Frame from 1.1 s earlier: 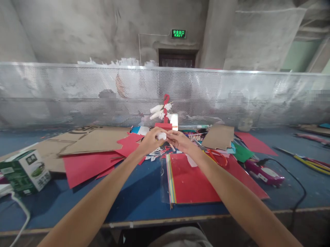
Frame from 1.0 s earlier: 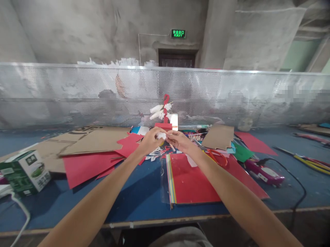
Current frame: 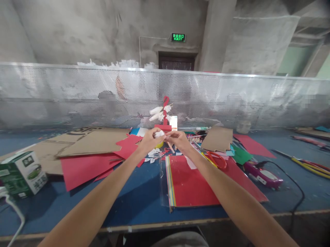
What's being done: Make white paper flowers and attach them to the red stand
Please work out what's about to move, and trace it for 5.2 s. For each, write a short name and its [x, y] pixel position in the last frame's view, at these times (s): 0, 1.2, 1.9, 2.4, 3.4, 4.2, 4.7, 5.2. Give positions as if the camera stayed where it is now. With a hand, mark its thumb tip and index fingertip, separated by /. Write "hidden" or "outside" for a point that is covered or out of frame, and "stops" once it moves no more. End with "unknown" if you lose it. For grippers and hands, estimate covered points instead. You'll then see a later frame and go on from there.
white paper flower: [159, 134] [162, 138] [162, 138] [162, 139] [159, 139] [162, 135] [166, 132] [161, 134]
left hand: [167, 136]/[164, 136] [148, 153]/[152, 153] [149, 154]/[151, 151] [149, 154]/[152, 151] [159, 145]/[161, 144] [162, 140]/[164, 140] [166, 141]/[165, 125] [166, 137]/[164, 134]

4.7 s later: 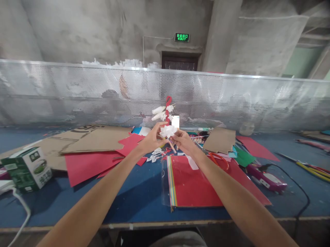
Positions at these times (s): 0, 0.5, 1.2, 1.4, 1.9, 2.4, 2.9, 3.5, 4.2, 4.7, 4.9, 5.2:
white paper flower: [168, 132] [163, 133] [161, 136] [160, 136] [158, 136] [158, 136] [159, 134] [164, 138] [162, 143] [160, 146] stops
left hand: [168, 141]/[168, 125] [169, 137]/[167, 133] [168, 139]/[166, 137] [168, 139]/[164, 137] [166, 138]/[163, 137] [166, 138]/[163, 137] [166, 137]/[162, 136] [153, 155]/[152, 154] [152, 139]/[153, 140] [162, 139]/[166, 141] stops
right hand: [172, 136]/[172, 134] [169, 136]/[169, 135] [167, 137]/[167, 138] [167, 138]/[166, 139] [165, 141]/[165, 138] [165, 141]/[165, 138] [165, 138]/[165, 137] [169, 139]/[169, 138] [167, 143]/[168, 141] stops

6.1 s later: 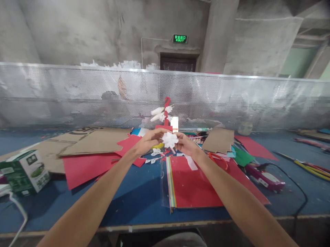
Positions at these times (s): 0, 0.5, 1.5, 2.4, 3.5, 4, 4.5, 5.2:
white paper flower: [170, 140] [167, 134] [159, 134] [158, 134] [165, 136] [164, 137] [163, 138] [161, 144]
left hand: [161, 144]/[172, 133] [171, 145]/[169, 122] [165, 136]/[164, 136] [165, 136]/[164, 136] [153, 161]/[152, 161] [156, 160]/[153, 161] [158, 151]/[157, 152] [155, 135]/[157, 135]
right hand: [174, 141]/[173, 137] [173, 137]/[173, 134] [165, 138]/[165, 136] [165, 137]/[166, 136] [170, 136]/[170, 135] [169, 138]/[169, 136] [168, 138]/[169, 136] [166, 142]/[166, 142]

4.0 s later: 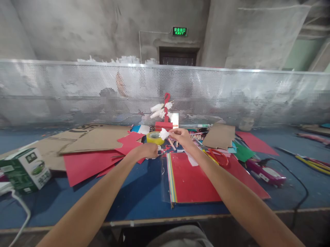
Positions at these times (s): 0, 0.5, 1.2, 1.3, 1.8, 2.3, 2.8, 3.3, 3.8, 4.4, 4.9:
white paper flower: [164, 134] [163, 135] [161, 141] [159, 143] [160, 145] [161, 142] [163, 136] [169, 134] [162, 133] [160, 134] [159, 132]
left hand: [156, 156]/[153, 158] [158, 148]/[157, 149] [155, 131]/[157, 132] [159, 133]/[160, 134] [163, 138]/[166, 139] [159, 137]/[164, 137] [161, 133]/[166, 125] [171, 138]/[170, 119] [166, 134]/[165, 133] stops
right hand: [169, 134]/[169, 132] [168, 134]/[169, 133] [166, 139]/[166, 138] [165, 140]/[165, 139] [165, 140]/[165, 140] [166, 138]/[165, 138] [169, 136]/[169, 135] [171, 135]/[170, 132] [167, 134]/[166, 133] [167, 135]/[166, 134] [165, 136]/[164, 135]

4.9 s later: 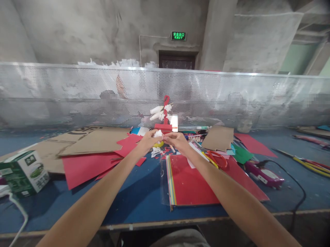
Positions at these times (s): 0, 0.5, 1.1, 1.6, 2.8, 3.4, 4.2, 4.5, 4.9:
white paper flower: [158, 134] [164, 135] [162, 137] [160, 143] [160, 142] [159, 136] stops
small white paper petal: hidden hidden [153, 143] [155, 134] hidden hidden hidden hidden hidden
left hand: [164, 138]/[163, 137] [154, 151]/[152, 149] [151, 151]/[153, 151] [155, 133]/[155, 134] [163, 140]/[168, 133] [168, 139]/[167, 136] [167, 145]/[165, 140] [168, 142]/[167, 134] [166, 142]/[164, 137]

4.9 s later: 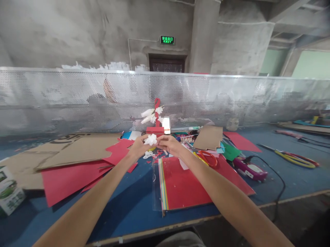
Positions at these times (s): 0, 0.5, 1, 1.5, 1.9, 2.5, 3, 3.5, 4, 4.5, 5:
white paper flower: [151, 140] [150, 142] [150, 136] [154, 130] [153, 131] [152, 130] [153, 132] [152, 132] [153, 132] [155, 132] [155, 129]
left hand: [157, 145]/[156, 141] [156, 146]/[154, 144] [154, 141]/[153, 140] [155, 134]/[152, 133] [152, 133]/[152, 134] [153, 132]/[151, 133] [155, 136]/[155, 136] [154, 137]/[154, 138] [156, 137]/[157, 137] [158, 136]/[159, 138] [160, 133]/[157, 135]
right hand: [158, 143]/[158, 140] [156, 145]/[157, 143] [156, 140]/[156, 139] [182, 129]/[180, 130] [178, 132]/[175, 133] [180, 125]/[178, 125] [162, 125]/[159, 128] [158, 132]/[152, 135] [162, 134]/[167, 136] [164, 133]/[167, 136] [165, 130]/[167, 133]

